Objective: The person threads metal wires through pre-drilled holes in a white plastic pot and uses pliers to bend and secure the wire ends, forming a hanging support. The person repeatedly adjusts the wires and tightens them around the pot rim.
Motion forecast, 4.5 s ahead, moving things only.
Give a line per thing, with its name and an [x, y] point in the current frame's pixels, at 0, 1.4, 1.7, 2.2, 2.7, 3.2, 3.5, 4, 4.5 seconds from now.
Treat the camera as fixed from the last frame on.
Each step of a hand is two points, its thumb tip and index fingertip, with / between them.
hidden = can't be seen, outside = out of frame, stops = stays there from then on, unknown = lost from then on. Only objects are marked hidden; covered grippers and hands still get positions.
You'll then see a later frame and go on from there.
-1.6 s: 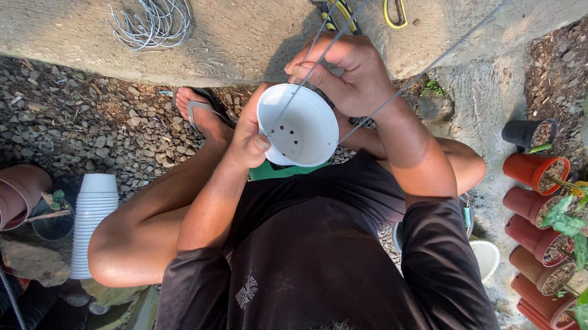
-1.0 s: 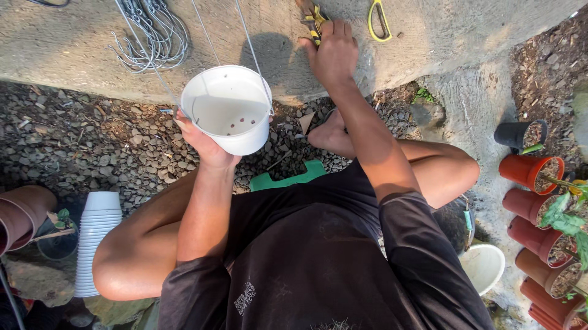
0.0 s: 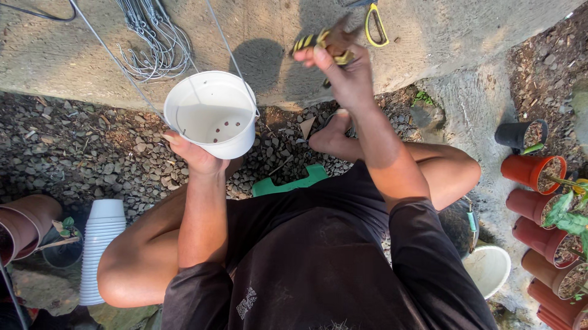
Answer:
white plastic pot with hanger wires: [210, 115] [280, 133] [303, 146] [314, 173] [317, 191] [316, 188] [320, 193] stops
rusty pliers with yellow-black handles: [331, 44] [338, 69] [361, 83] [368, 105] [378, 119] [377, 121] [380, 124] [377, 131] [369, 130]
left hand: [156, 125]/[195, 75] [249, 162]/[263, 101] [294, 188]/[286, 111] [321, 221]/[298, 133] [333, 240]/[304, 146] [337, 237]/[305, 147] [347, 242]/[310, 154] stops
right hand: [313, 45]/[306, 46] [325, 95]/[320, 94] [379, 91]/[364, 71] [380, 101]/[373, 83] [381, 99]/[380, 93] [378, 98]/[377, 89] [377, 97]/[376, 95] [369, 107]/[367, 101] [366, 112]/[366, 111]

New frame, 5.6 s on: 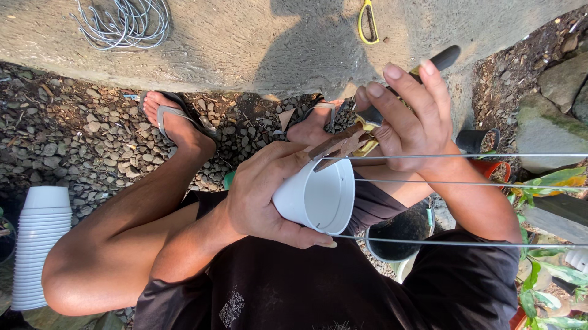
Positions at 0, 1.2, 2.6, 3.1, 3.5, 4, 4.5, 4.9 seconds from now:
rusty pliers with yellow-black handles: [369, 132] [369, 138] [373, 141] [371, 141] [373, 136] [373, 136] [372, 140] [373, 146]
left hand: [331, 242]/[310, 154] [337, 250]/[312, 167] [330, 247]/[311, 163] [327, 247]/[313, 162] [324, 239]/[308, 154] [326, 239]/[310, 156] [327, 243]/[313, 160] [331, 249]/[314, 167]
right hand: [372, 120]/[372, 95] [365, 109]/[376, 119] [390, 124]/[385, 100] [382, 125]/[379, 101] [384, 124]/[384, 105] [385, 125]/[381, 99] [385, 126]/[381, 103] [383, 133]/[378, 110]

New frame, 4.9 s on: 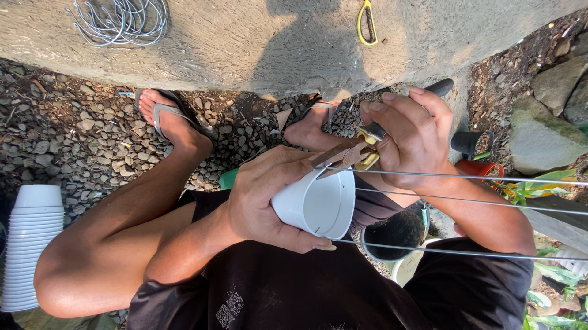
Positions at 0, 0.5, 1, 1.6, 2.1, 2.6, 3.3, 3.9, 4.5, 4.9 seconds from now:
white plastic pot with hanger wires: [315, 202] [314, 205] [317, 209] [315, 204] [316, 204] [314, 206] [321, 175] [316, 167] [322, 200] [320, 204]
rusty pliers with yellow-black handles: [370, 146] [372, 147] [377, 148] [378, 143] [378, 142] [374, 149] [377, 122] [383, 101] [386, 139] [381, 146]
left hand: [328, 248]/[312, 167] [325, 250]/[310, 169] [326, 256]/[317, 169] [321, 248]/[307, 168] [322, 248]/[312, 168] [327, 244]/[314, 174] [301, 207]/[315, 132] [301, 210]/[306, 133] [329, 248]/[319, 162] [321, 256]/[318, 166]
right hand: [380, 133]/[375, 110] [384, 133]/[377, 109] [389, 131]/[384, 110] [390, 128]/[388, 102] [389, 127]/[385, 105] [385, 135]/[381, 113] [388, 150]/[366, 121] [405, 124]/[388, 98] [395, 125]/[404, 124] [399, 126]/[401, 115]

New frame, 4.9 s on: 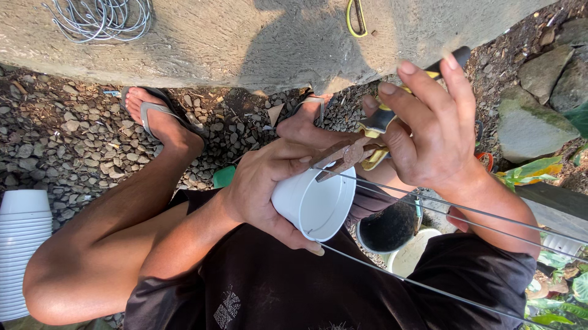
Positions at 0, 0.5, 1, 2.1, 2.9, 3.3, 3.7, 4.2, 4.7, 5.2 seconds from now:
white plastic pot with hanger wires: [315, 200] [317, 206] [319, 214] [319, 221] [317, 222] [316, 220] [314, 218] [316, 210] [319, 189] [299, 162]
rusty pliers with yellow-black handles: [375, 139] [381, 147] [386, 155] [386, 158] [385, 162] [383, 161] [381, 161] [377, 152] [391, 109] [358, 60]
left hand: [318, 252]/[312, 162] [324, 258]/[315, 162] [326, 264]/[316, 176] [327, 274]/[321, 183] [333, 267]/[322, 186] [333, 259]/[317, 190] [331, 254]/[311, 193] [323, 255]/[313, 177] [315, 233]/[314, 155] [264, 172]/[299, 114]
right hand: [392, 119]/[394, 107] [385, 122]/[393, 118] [390, 121]/[397, 130] [385, 124]/[381, 131] [386, 129]/[386, 127] [380, 131]/[383, 128] [385, 141]/[391, 122] [382, 133]/[394, 131] [357, 110]/[361, 97] [321, 114]/[318, 109]

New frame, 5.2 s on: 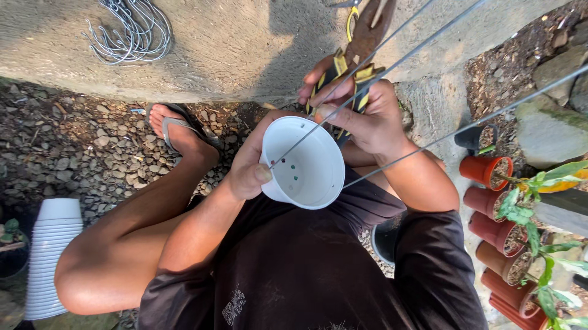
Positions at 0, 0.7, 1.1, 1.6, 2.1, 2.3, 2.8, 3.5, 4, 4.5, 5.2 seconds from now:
white plastic pot with hanger wires: [302, 163] [281, 135] [305, 170] [315, 202] [314, 207] [314, 209] [314, 216] [314, 224] [312, 215] [311, 214] [318, 221]
rusty pliers with yellow-black handles: [354, 64] [341, 67] [364, 97] [372, 131] [369, 136] [369, 140] [370, 146] [374, 153] [377, 151] [372, 149] [377, 155]
left hand: [267, 172]/[303, 119] [231, 139]/[285, 95] [313, 216]/[291, 125] [334, 245]/[307, 161] [327, 259]/[304, 167] [327, 261]/[305, 170] [328, 270]/[311, 174] [330, 276]/[317, 180] [326, 267]/[307, 175] [324, 267]/[304, 176] [338, 266]/[315, 181]
right hand: [321, 117]/[319, 113] [320, 91]/[314, 87] [375, 107]/[361, 92] [359, 113]/[377, 115] [354, 109]/[373, 114] [356, 112]/[371, 115] [355, 120]/[362, 113] [359, 122]/[375, 124] [380, 126]/[387, 120] [367, 131]/[374, 123] [365, 126]/[371, 120]

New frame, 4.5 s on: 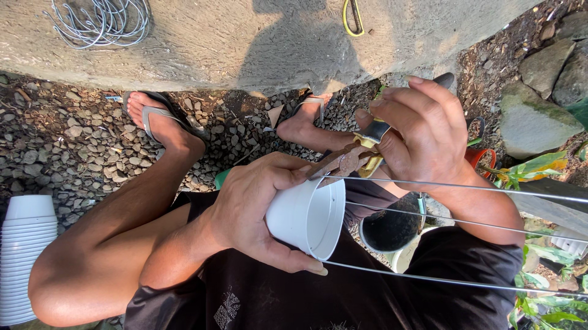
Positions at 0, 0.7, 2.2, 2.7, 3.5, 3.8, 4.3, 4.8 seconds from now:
left hand: [320, 271]/[300, 178] [334, 270]/[312, 184] [326, 273]/[305, 184] [326, 275]/[304, 189] [328, 269]/[312, 184] [320, 259]/[303, 178] [317, 261]/[305, 179] [323, 268]/[309, 183]
right hand: [364, 129]/[372, 122] [362, 123]/[370, 118] [359, 134]/[368, 123] [367, 144]/[381, 132] [358, 124]/[359, 114] [357, 120]/[370, 118] [355, 128]/[360, 116] [357, 138]/[366, 122]

